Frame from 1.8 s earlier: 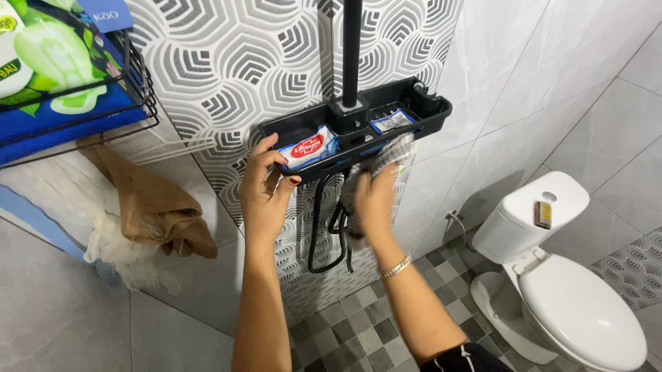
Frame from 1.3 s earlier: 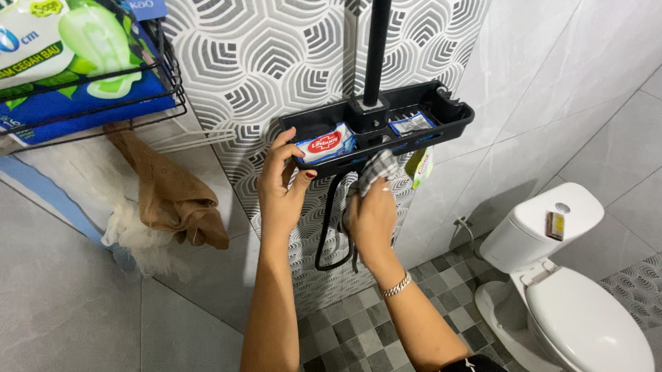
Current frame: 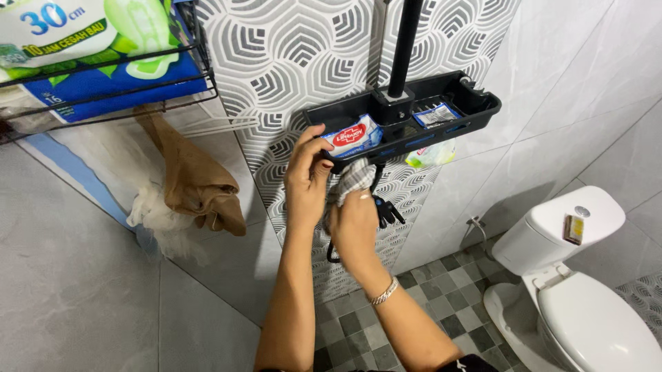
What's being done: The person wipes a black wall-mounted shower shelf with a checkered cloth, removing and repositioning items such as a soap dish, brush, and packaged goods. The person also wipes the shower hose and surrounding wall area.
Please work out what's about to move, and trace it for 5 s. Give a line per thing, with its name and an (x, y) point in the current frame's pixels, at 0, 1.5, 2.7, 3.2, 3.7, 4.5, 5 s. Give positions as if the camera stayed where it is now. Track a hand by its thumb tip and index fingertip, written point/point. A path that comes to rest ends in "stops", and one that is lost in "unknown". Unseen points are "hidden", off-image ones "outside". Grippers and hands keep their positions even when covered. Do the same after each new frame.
black-and-white checkered cloth: (352, 182) (358, 196) (351, 197) (332, 211) (326, 233) (348, 203) (345, 207)
left hand: (331, 156)/(330, 145) (334, 166)/(349, 152) (292, 166)/(336, 152) (317, 197)/(308, 171) (302, 191)/(293, 177) (338, 183)/(332, 172) (333, 181)/(328, 169)
right hand: (337, 204)/(347, 200) (354, 208)/(357, 191) (356, 217)/(359, 202) (327, 208)/(334, 185) (344, 216)/(338, 199) (352, 176)/(373, 167) (349, 180)/(370, 170)

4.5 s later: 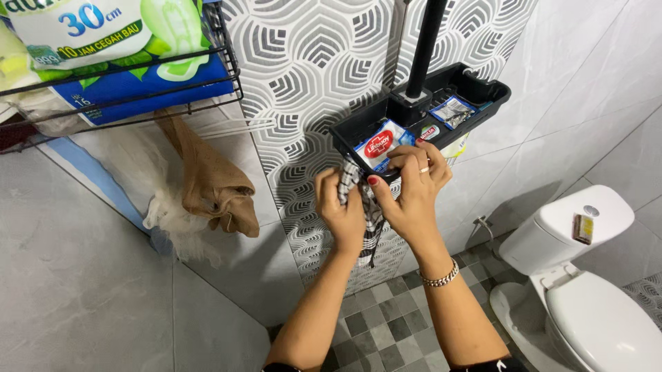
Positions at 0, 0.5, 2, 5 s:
black-and-white checkered cloth: (362, 205) (360, 209) (343, 271) (243, 229)
Lifebuoy soap packet: (383, 145) (383, 145) (387, 213) hidden
left hand: (352, 184)/(347, 174) (347, 183)/(342, 171) (368, 212)/(369, 200) (223, 163)/(201, 141)
right hand: (369, 177)/(390, 168) (366, 181)/(387, 172) (378, 181)/(352, 149) outside/(321, 13)

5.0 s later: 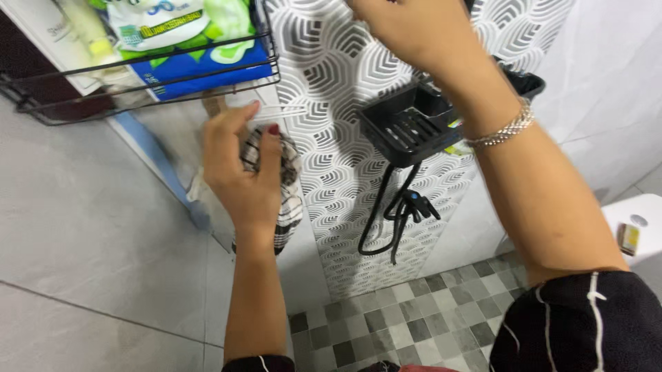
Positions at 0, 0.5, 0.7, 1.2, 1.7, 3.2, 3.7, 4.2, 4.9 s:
black-and-white checkered cloth: (283, 191) (389, 207) (390, 201) (361, 196) (359, 197) (271, 170) (262, 194) (265, 199) (291, 164)
black plastic shower shelf: (440, 114) (457, 117) (465, 113) (455, 115) (453, 117) (466, 115) stops
small blue and silver sachet: hidden (477, 103) (477, 109) (486, 103) (480, 105) outside outside outside (273, 34)
blue-handled brush: hidden hidden hidden hidden (443, 126) (318, 8) hidden hidden hidden
left hand: (271, 133)/(256, 111) (410, 178)/(401, 150) (418, 169)/(407, 147) (384, 149)/(372, 131) (385, 150)/(374, 130) (251, 91)/(244, 62) (244, 113)/(240, 101) (255, 121)/(250, 110) (265, 84)/(236, 52)
right hand: outside/(363, 7) (484, 114)/(495, 86) (485, 117)/(488, 94) (497, 90)/(505, 86) (490, 99)/(491, 91) outside outside outside (288, 27)/(283, 8)

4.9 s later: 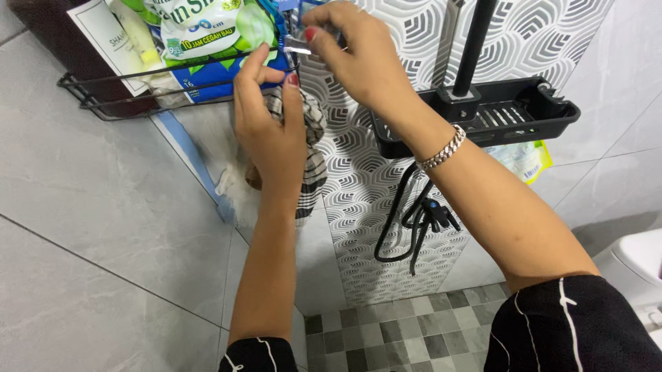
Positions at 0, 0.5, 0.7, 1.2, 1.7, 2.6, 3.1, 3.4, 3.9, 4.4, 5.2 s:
black-and-white checkered cloth: (308, 155) (300, 113) (297, 115) (335, 210) (393, 300) outside outside outside outside outside outside
small blue and silver sachet: (300, 39) (360, 92) (363, 105) (392, 166) (467, 249) outside outside outside outside outside outside
left hand: (290, 82)/(267, 54) (277, 20)/(260, 4) (272, 9)/(260, 5) (336, 158)/(335, 151) (403, 233)/(407, 235) outside outside outside outside outside outside
right hand: (314, 33)/(311, 17) (362, 103)/(367, 72) (366, 114)/(373, 82) (404, 166)/(408, 143) (479, 251)/(477, 237) outside outside outside outside outside outside

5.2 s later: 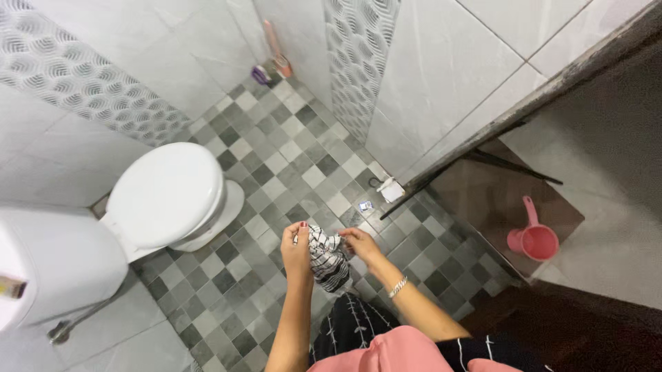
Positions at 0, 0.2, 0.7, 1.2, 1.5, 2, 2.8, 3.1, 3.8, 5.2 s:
black-and-white checkered cloth: (329, 258) (331, 271) outside outside outside outside outside outside outside outside
left hand: (303, 225)/(306, 225) (291, 240)/(298, 239) (272, 366)/(262, 358) outside outside outside outside outside outside outside
right hand: (345, 234)/(339, 232) (341, 244)/(326, 244) outside/(279, 347) outside outside outside outside outside outside outside

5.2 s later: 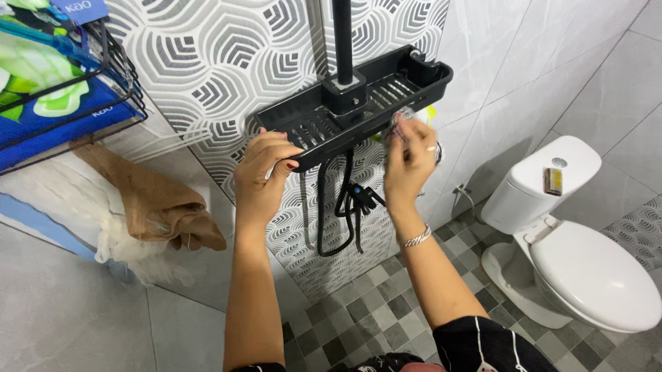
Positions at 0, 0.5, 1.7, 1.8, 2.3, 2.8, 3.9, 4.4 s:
black-and-white checkered cloth: (403, 132) (408, 130) (403, 166) (412, 154) (341, 212) (293, 228) (293, 204) (298, 200)
black plastic shower shelf: (352, 110) (353, 110) (353, 111) (352, 106) (348, 111) (347, 112) (336, 110) (342, 121)
left hand: (300, 159)/(297, 150) (295, 157)/(293, 149) (303, 159)/(301, 151) (294, 155)/(300, 141) (278, 142)/(279, 127) (291, 201)/(278, 189) (282, 169)/(277, 150) (277, 164)/(275, 148)
right hand: (401, 132)/(403, 115) (422, 123)/(424, 112) (426, 113)/(427, 102) (424, 113)/(425, 101) (357, 177)/(356, 165) (304, 206)/(292, 194) (328, 155)/(334, 147) (314, 162)/(322, 151)

